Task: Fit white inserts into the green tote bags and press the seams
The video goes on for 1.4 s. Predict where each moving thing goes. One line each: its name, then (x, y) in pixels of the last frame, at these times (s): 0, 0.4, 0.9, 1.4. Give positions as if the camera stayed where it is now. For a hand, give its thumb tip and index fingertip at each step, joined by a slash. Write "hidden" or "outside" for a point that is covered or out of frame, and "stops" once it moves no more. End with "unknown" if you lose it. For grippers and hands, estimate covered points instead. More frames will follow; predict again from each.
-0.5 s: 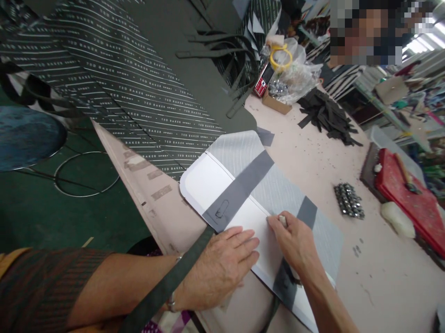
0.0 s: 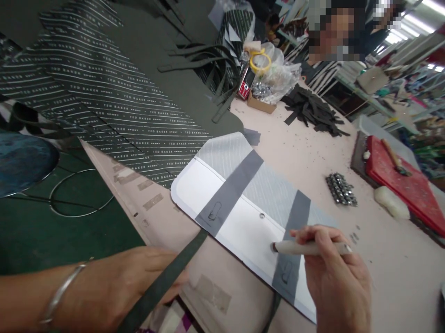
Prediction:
white-handled hand tool: (309, 248) (319, 252) (312, 249) (303, 226)
right hand: (325, 232)/(318, 240) (323, 222)/(324, 246) (310, 223)/(304, 242) (346, 218)/(335, 225)

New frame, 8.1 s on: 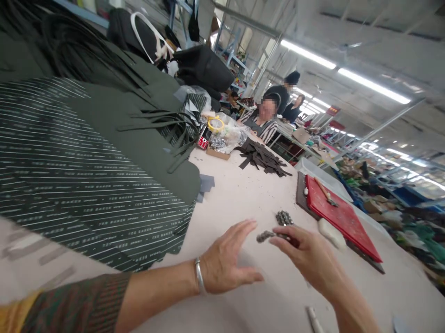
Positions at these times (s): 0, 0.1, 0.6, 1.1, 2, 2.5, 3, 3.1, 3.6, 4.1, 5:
green tote bag panel with white backing: (104, 171) (104, 171) (104, 171) (104, 171) (130, 186) (140, 193) (141, 300) outside outside outside outside
strip of metal snap fasteners: (268, 236) (257, 261) (198, 288) (154, 248) (118, 193) (154, 153) (172, 211) (180, 233) (175, 248) (175, 257) hidden
left hand: (263, 282)/(258, 227) (260, 287)/(262, 238) (198, 297)/(196, 288) (150, 261)/(151, 261) (120, 192)/(131, 187) (142, 172)/(157, 158) (170, 228)/(167, 224) (173, 253)/(172, 246) (163, 276)/(166, 270) (159, 293)/(174, 273) unknown
right hand: (273, 237)/(272, 236) (252, 262)/(248, 258) (199, 297)/(196, 284) (154, 250)/(153, 248) unknown

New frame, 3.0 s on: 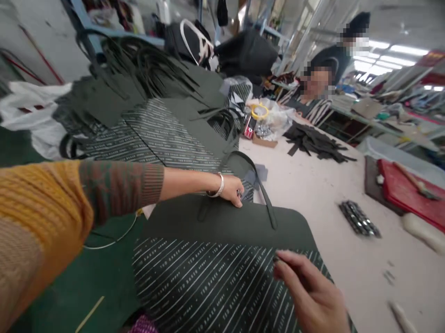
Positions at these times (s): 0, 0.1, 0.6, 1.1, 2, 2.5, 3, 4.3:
green tote bag panel with white backing: (229, 254) (237, 279) (247, 296) (244, 297) (217, 292) hidden hidden (272, 252)
strip of metal snap fasteners: (239, 193) (249, 211) (250, 222) (253, 228) hidden hidden hidden hidden
left hand: (240, 207)/(237, 203) (246, 226)/(244, 221) (246, 240)/(245, 237) (249, 250)/(252, 240) unknown
right hand: (279, 272)/(278, 265) (261, 268)/(260, 265) (259, 291)/(255, 286) (255, 290)/(250, 287) (253, 281)/(255, 289) (437, 320)/(430, 316) (394, 289)/(397, 296) (280, 248)/(279, 256)

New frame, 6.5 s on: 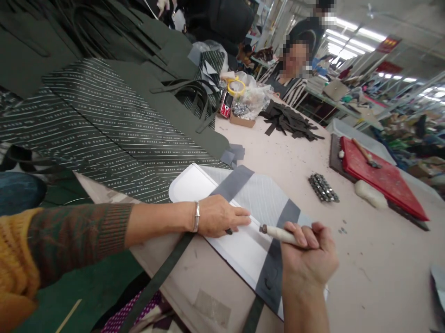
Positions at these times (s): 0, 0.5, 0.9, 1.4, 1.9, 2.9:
white-handled hand tool: (292, 238) (277, 230) (276, 232) (277, 225) (272, 225) (251, 201)
left hand: (233, 229)/(248, 223) (235, 225)/(248, 223) (236, 224)/(246, 224) (235, 228)/(244, 226) (235, 230)/(240, 228) (232, 224)/(231, 226)
right hand: (324, 226)/(320, 230) (304, 223)/(302, 225) (304, 226)/(301, 228) (291, 211)/(283, 214) (276, 209)/(267, 212) (237, 188)/(236, 196)

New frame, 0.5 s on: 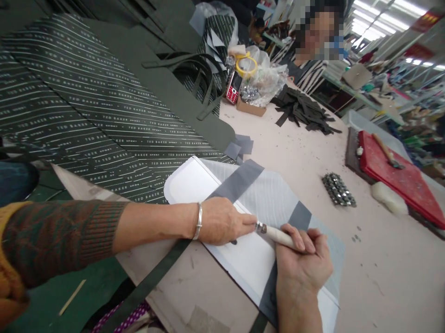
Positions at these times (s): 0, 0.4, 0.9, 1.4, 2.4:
white-handled hand tool: (286, 239) (285, 240) (292, 241) (287, 244) (259, 208)
left hand: (239, 232)/(254, 229) (241, 232)/(252, 230) (239, 236)/(249, 233) (239, 237)/(245, 235) (235, 230)/(234, 232)
right hand: (320, 234)/(318, 238) (320, 238)/(316, 240) (313, 226)/(303, 230) (295, 225)/(283, 228) (244, 191)/(242, 199)

